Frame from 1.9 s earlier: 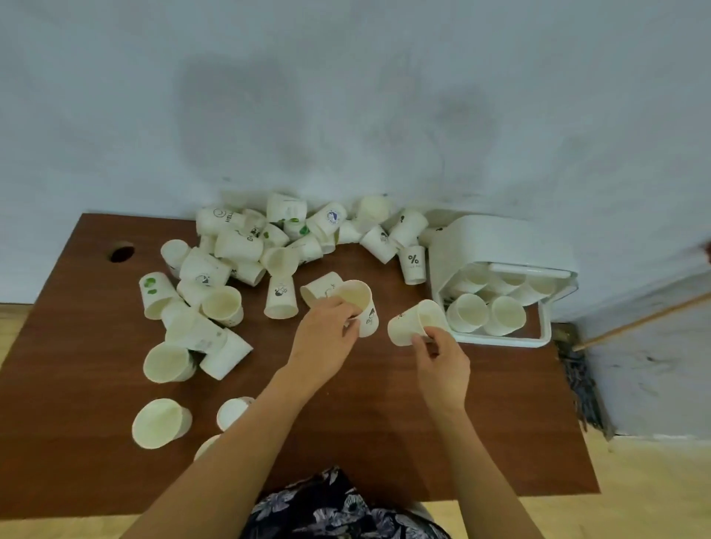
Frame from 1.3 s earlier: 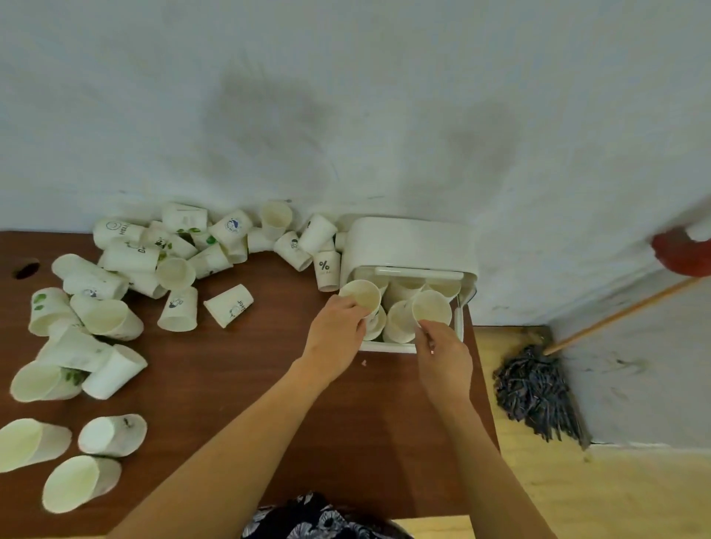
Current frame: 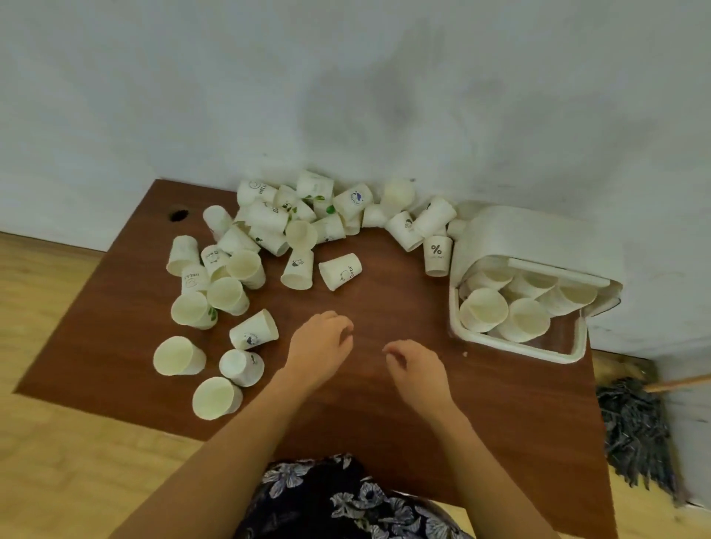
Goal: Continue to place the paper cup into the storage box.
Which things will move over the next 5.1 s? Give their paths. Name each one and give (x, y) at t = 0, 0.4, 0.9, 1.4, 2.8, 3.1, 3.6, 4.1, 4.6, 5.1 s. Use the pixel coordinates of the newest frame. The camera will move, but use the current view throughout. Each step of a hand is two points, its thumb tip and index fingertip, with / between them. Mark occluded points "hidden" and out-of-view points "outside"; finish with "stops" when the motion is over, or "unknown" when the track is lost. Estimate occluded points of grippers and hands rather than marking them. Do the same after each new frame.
white paper cup: (179, 357) (179, 357) (187, 355) (253, 324) (487, 306) stops
white paper cup with blue logo: (217, 398) (217, 398) (228, 391) (298, 361) (533, 311) (528, 318) stops
white paper cup with blue logo: (254, 330) (254, 330) (254, 330) (254, 330) (254, 330) (254, 330) (254, 330) (258, 317) (259, 326) (276, 313)
white paper cup with round logo: (241, 367) (241, 367) (241, 367) (241, 367) (241, 367) (241, 367) (241, 367) (264, 379) (297, 362) (306, 359)
left hand: (351, 332)/(355, 326) (216, 340)/(219, 338) (173, 373)/(180, 369) (234, 329)/(239, 328) (494, 311)/(496, 305) (430, 315)/(432, 313) (274, 315)/(277, 310) (247, 329)/(259, 301) (246, 328)/(257, 307) (268, 317)/(268, 314)
right hand: (391, 353)/(382, 348) (252, 385)/(248, 374) (230, 408)/(221, 404) (289, 372)/(291, 367) (537, 319)/(532, 314) (482, 317)/(477, 313) (338, 352)/(333, 347) (257, 393)/(259, 356) (288, 381)/(309, 340) (302, 351)/(312, 352)

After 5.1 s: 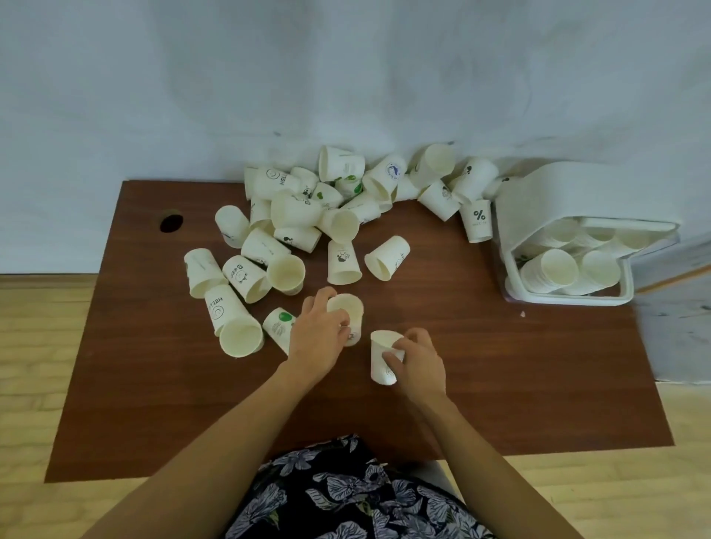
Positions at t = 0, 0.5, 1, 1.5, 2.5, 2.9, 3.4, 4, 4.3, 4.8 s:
white paper cup with blue logo: (345, 318) (442, 274) (567, 242) (554, 260) (555, 267) (555, 267) (555, 267) hidden hidden hidden
white paper cup with round logo: (386, 357) (501, 287) (633, 255) (599, 265) (599, 267) (599, 267) (599, 267) hidden hidden hidden
white paper cup with cartoon print: (343, 263) (343, 263) (343, 263) (343, 263) (343, 263) (351, 259) (373, 265) (533, 246) (599, 251) (567, 264)
white paper cup with black lettering: (387, 258) (387, 258) (387, 258) (387, 258) (387, 258) (385, 257) (406, 267) (583, 267) (655, 262) (607, 264)
left hand: (348, 328)/(346, 324) (460, 283)/(458, 280) (598, 266)/(602, 258) (584, 272)/(582, 267) (360, 274)/(354, 259) (344, 267)/(347, 247) (357, 255)/(360, 250) (525, 243)/(529, 235) (597, 249)/(601, 240) (572, 266)/(573, 258)
right hand: (387, 351)/(393, 349) (512, 304)/(512, 294) (642, 277)/(636, 268) (622, 277)/(615, 265) (434, 282)/(425, 277) (388, 271)/(386, 246) (422, 249)/(416, 252) (621, 272)/(623, 251) (694, 273)/(702, 248) (654, 272)/(655, 252)

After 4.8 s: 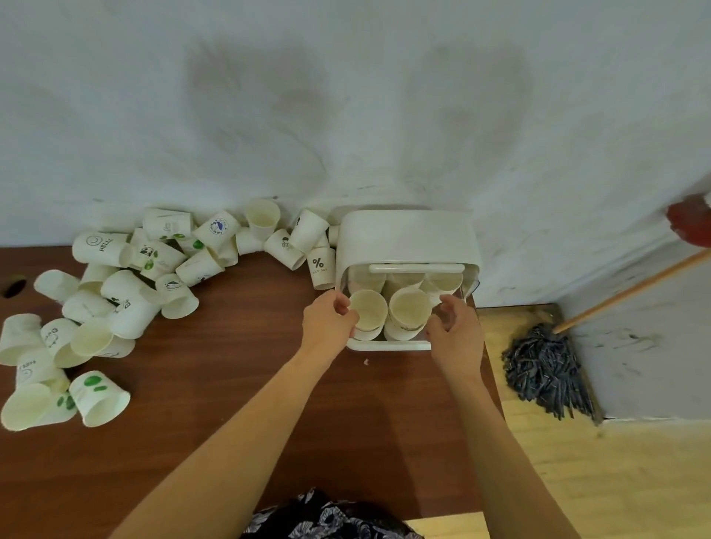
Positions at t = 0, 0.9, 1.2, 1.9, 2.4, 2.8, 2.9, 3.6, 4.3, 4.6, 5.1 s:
white paper cup: (101, 340) (101, 340) (91, 341) (117, 329) (150, 336) (176, 346) (191, 342) (353, 289) (370, 312) stops
white paper cup with bear print: (134, 315) (134, 315) (134, 315) (171, 316) (192, 343) (213, 354) (232, 352) (421, 303) (407, 308) stops
left hand: (351, 315)/(351, 307) (148, 327)/(143, 316) (124, 334)/(101, 319) (111, 342)/(117, 333) (134, 341)/(144, 334) (164, 355)/(173, 347) (178, 353)/(188, 342) (351, 312)/(356, 304) (371, 317)/(372, 315) (301, 320)/(302, 316) (133, 377)/(126, 358)
right hand: (435, 316)/(441, 295) (222, 347)/(223, 343) (184, 339)/(184, 335) (158, 335)/(147, 318) (202, 337)/(196, 325) (219, 362)/(212, 343) (237, 358)/(235, 342) (440, 318)/(437, 305) (423, 312)/(418, 302) (344, 317)/(339, 311) (231, 346)/(229, 344)

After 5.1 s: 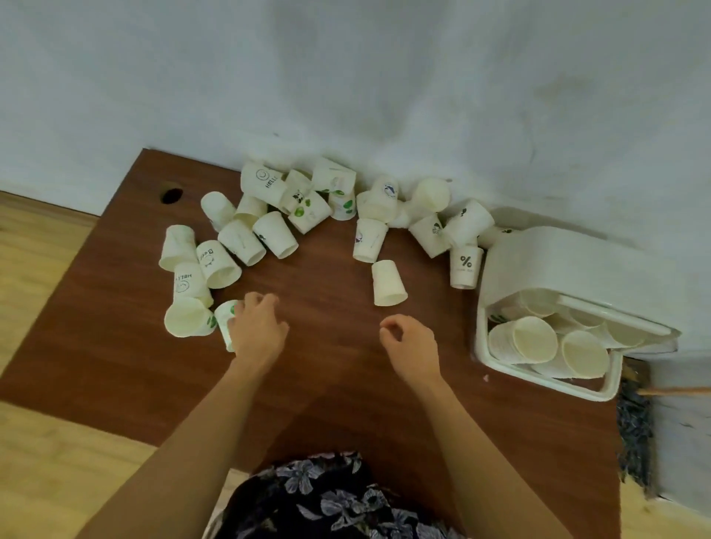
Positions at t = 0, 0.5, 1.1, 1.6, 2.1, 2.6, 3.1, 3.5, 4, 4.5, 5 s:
white paper cup with green leaves: (230, 323) (294, 323) (314, 319) (333, 309) (458, 298) (548, 332) (529, 339) stops
white paper cup with blue logo: (388, 283) (388, 283) (386, 285) (407, 314) (552, 331) (618, 354) (582, 352) stops
left hand: (282, 324)/(277, 303) (269, 310)/(279, 299) (307, 314)/(308, 306) (332, 317)/(334, 316) (466, 326)/(473, 314) (570, 353)/(576, 347) (560, 354)/(556, 354) (500, 311)/(498, 304) (442, 229)/(442, 210) (431, 213)/(431, 195) (430, 222)/(428, 210)
right hand: (384, 328)/(380, 325) (368, 315)/(373, 307) (384, 300)/(391, 299) (402, 330)/(404, 320) (546, 357)/(547, 347) (627, 380)/(625, 369) (608, 376)/(599, 364) (544, 330)/(533, 318) (485, 219)/(498, 214) (455, 201)/(449, 219) (476, 207)/(498, 219)

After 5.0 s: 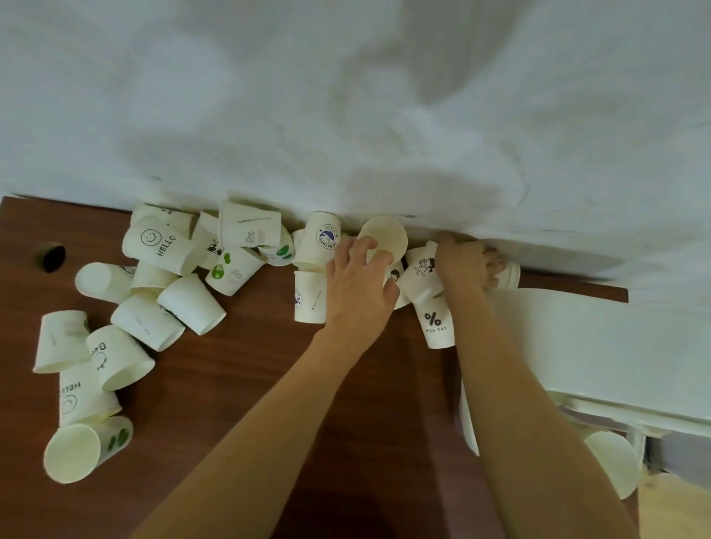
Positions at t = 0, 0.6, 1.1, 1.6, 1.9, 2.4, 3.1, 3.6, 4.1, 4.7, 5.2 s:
white paper cup with dark print: (383, 239) (383, 240) (379, 246) (373, 264) (367, 270) (356, 300) (429, 381) (527, 444) (541, 437) (533, 445) (533, 445)
white paper cup with cartoon print: (495, 273) (496, 274) (461, 273) (419, 285) (409, 292) (426, 319) (433, 482) (640, 482) (645, 468) (612, 471) (612, 471)
white paper cup with percent sign: (435, 322) (435, 322) (435, 322) (435, 322) (435, 322) (435, 322) (435, 322) (435, 322) (435, 322) (435, 322) outside
left hand: (389, 281)/(386, 262) (383, 279)/(383, 260) (378, 285)/(379, 267) (364, 296)/(369, 283) (356, 303)/(361, 288) (354, 333)/(357, 321) (426, 452)/(432, 437) (552, 527)/(549, 506) (570, 501)/(568, 483) (516, 514)/(516, 499) outside/(403, 524)
right hand: (452, 240)/(483, 247) (437, 255)/(463, 259) (419, 302)/(419, 278) (399, 299)/(392, 284) (388, 319)/(402, 284) (433, 323)/(455, 307) (462, 512)/(472, 493) outside (663, 537)/(673, 527) outside outside

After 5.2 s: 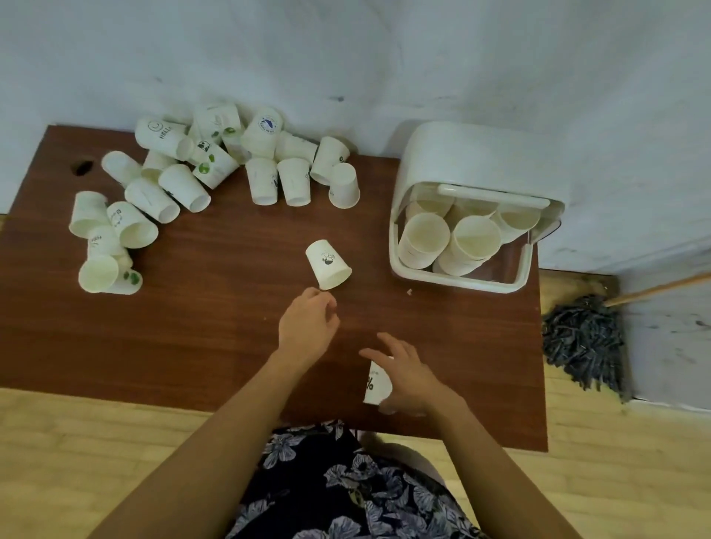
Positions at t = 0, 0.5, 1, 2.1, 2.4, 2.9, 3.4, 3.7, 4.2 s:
white paper cup with cartoon figure: (328, 264) (328, 264) (328, 264) (304, 268) (299, 265) (343, 226) (431, 214) (428, 225) (432, 229)
white paper cup with percent sign: (378, 382) (374, 345) (366, 322) (353, 288) (355, 291) (414, 237) (514, 221) (519, 217) (497, 207)
left hand: (334, 313)/(334, 305) (318, 307)/(321, 298) (305, 281)/(305, 267) (286, 246)/(286, 227) (289, 282)/(293, 270) (331, 236)/(334, 223) (432, 228)/(438, 221) (438, 242)/(440, 233) (440, 238)/(440, 244)
right hand: (385, 406)/(363, 352) (384, 331)/(384, 327) (378, 341)/(386, 309) (358, 309)/(365, 285) (354, 318)/(352, 309) (416, 262)/(420, 254) (512, 249)/(511, 240) (519, 244)/(518, 234) (500, 230)/(498, 219)

